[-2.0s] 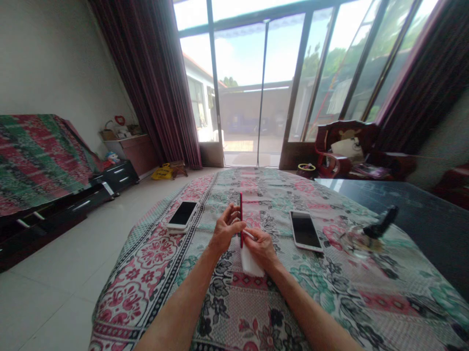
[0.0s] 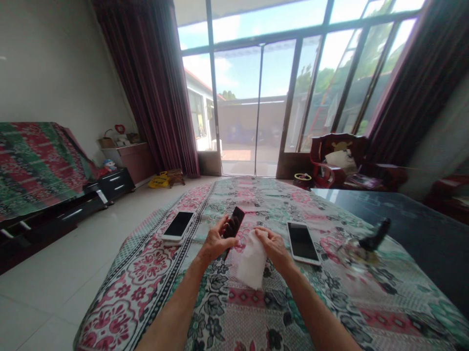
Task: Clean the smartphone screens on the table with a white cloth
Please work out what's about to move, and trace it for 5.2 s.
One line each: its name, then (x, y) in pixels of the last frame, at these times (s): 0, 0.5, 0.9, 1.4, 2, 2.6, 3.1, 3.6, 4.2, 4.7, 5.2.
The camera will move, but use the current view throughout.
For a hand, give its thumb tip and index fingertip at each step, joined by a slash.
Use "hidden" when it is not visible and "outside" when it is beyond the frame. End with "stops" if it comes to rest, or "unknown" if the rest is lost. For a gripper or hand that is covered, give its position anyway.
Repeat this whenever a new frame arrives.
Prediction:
red smartphone: (233, 224) (231, 225) (234, 228) (243, 237) (242, 237) (240, 237) (244, 239) (298, 234) (303, 238) stops
white cloth: (252, 261) (253, 297) (263, 294) stops
left hand: (237, 240)/(231, 216) (234, 241)/(227, 213) (235, 244)/(231, 214) (232, 251)/(243, 224) (226, 233)/(226, 220) (227, 238)/(222, 226) (233, 239)/(233, 232) unknown
right hand: (254, 231)/(250, 234) (242, 255)/(239, 261) (245, 249)/(245, 253) (256, 248)/(252, 219) (253, 252)/(255, 230) (252, 253)/(253, 232) (252, 255)/(255, 236) (298, 247)/(309, 237) (297, 247)/(312, 243) (294, 248)/(312, 243) (294, 253)/(312, 243)

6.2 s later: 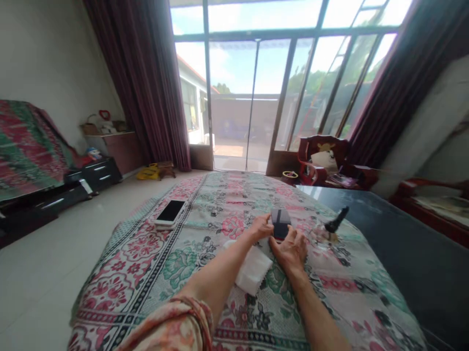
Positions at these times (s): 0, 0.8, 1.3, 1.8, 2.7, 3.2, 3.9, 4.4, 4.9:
white smartphone: (171, 211) (171, 209) (171, 211) (171, 211) (201, 215) (223, 222) (229, 220) (229, 219) hidden
left hand: (269, 227)/(273, 220) (174, 219)/(163, 209) (175, 219)/(163, 210) (175, 218)/(163, 209) (201, 226)/(193, 214) (227, 233)/(216, 221) (232, 231)/(222, 214) (233, 232)/(223, 214) unknown
right hand: (273, 235)/(288, 226) (203, 221)/(200, 210) (180, 224)/(179, 212) (178, 225)/(177, 212) (204, 222)/(206, 215) (227, 232)/(225, 224) (235, 234)/(230, 227) (269, 225)/(281, 216) (275, 228)/(287, 219)

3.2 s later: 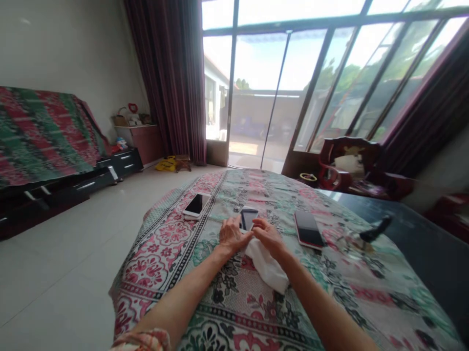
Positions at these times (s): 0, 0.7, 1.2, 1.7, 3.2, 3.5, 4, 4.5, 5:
white cloth: (267, 266) (267, 266) (267, 266) (267, 266) (267, 266) (265, 265) (271, 256) (275, 226) (267, 226)
white smartphone: (249, 219) (254, 219) (253, 218) hidden (257, 221) (257, 220) (260, 222) (266, 227) (266, 228)
right hand: (254, 230)/(252, 222) (261, 233)/(255, 226) (295, 229)/(309, 221) (301, 233)/(315, 224) (295, 231)/(298, 220) (264, 259)/(259, 248) (272, 243)/(267, 239) (280, 213)/(277, 207) (270, 217)/(267, 214)

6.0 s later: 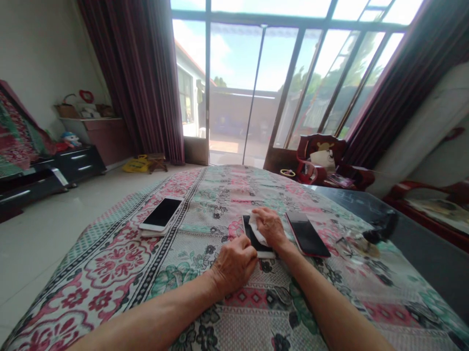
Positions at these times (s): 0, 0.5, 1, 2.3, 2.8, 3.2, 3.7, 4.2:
white cloth: (257, 229) (252, 232) (260, 232) (260, 239) (263, 236) (260, 235) stops
left hand: (255, 255)/(254, 259) (254, 257)/(253, 263) (254, 257)/(253, 264) (254, 257)/(253, 266) (255, 257)/(253, 266) (254, 257)/(253, 265) (238, 221)/(242, 216) (241, 220)/(245, 218)
right hand: (259, 217)/(251, 211) (250, 222)/(245, 218) (257, 218)/(254, 216) (258, 222)/(255, 225) (261, 220)/(258, 223) (257, 220)/(253, 219) stops

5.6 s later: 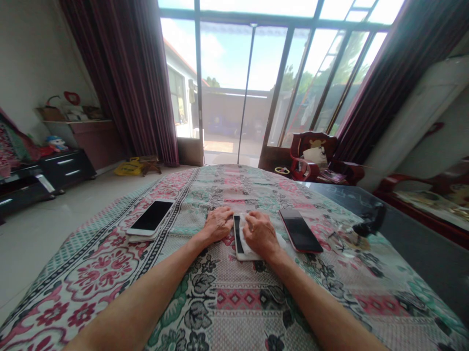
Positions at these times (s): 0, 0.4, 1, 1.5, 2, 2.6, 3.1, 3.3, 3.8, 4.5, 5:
white cloth: (247, 238) (252, 237) (253, 236) (247, 240) (247, 236) (250, 234) (251, 231) (249, 235) (259, 256) (252, 238) (253, 251)
right hand: (247, 224)/(243, 221) (252, 221)/(249, 221) (254, 221)/(252, 222) (242, 224)/(241, 221) (242, 220)/(244, 216) (242, 219)/(245, 213) (249, 215)/(247, 211) (242, 220)/(239, 217) (247, 236)/(240, 236) (249, 239)/(246, 225) (251, 259)/(245, 239)

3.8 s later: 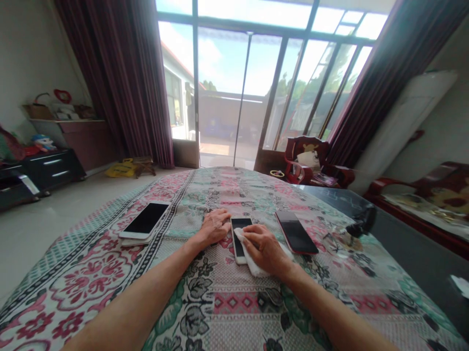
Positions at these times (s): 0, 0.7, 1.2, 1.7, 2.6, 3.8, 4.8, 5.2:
white cloth: (256, 258) (249, 240) (250, 253) (246, 234) (258, 266) (244, 247) (244, 249) (248, 256)
left hand: (228, 223)/(233, 221) (229, 223)/(233, 221) (228, 223)/(232, 221) (229, 223)/(233, 221) (228, 223)/(232, 216) (215, 225)/(224, 220) (211, 225)/(222, 218) (211, 225)/(222, 218)
right hand: (244, 238)/(237, 238) (246, 241)/(243, 227) (248, 261)/(242, 241) (243, 234)/(241, 221) (255, 277)/(248, 252) (240, 252)/(232, 237) (240, 256)/(234, 238) (244, 261)/(237, 244)

